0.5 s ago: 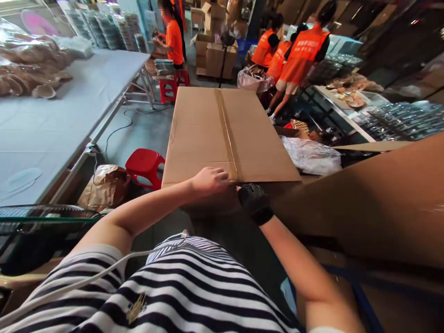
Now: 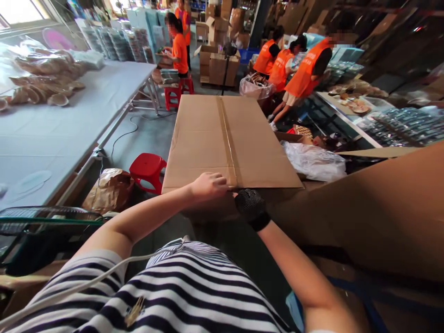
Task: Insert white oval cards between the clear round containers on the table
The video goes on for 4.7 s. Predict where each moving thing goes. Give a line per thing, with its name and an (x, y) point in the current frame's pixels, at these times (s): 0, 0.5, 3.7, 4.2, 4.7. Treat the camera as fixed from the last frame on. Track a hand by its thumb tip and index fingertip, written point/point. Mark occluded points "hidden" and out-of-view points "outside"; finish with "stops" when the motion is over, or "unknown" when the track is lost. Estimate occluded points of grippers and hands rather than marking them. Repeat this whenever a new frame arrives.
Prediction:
large brown cardboard box: (229, 150) (229, 151) (209, 99) (216, 103) (216, 93)
left hand: (225, 188)/(223, 189) (225, 187)/(221, 187) (211, 87)/(215, 90) unknown
right hand: (235, 194)/(236, 197) (244, 188)/(244, 193) (230, 93)/(228, 96) (226, 95)/(225, 100) (225, 98)/(226, 102)

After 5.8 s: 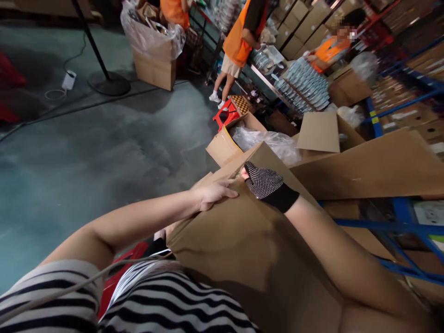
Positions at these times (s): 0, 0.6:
large brown cardboard box: (253, 242) (265, 257)
left hand: (241, 195)/(249, 186) (239, 196)/(243, 194)
right hand: (245, 173)/(242, 174) (274, 190)/(271, 194)

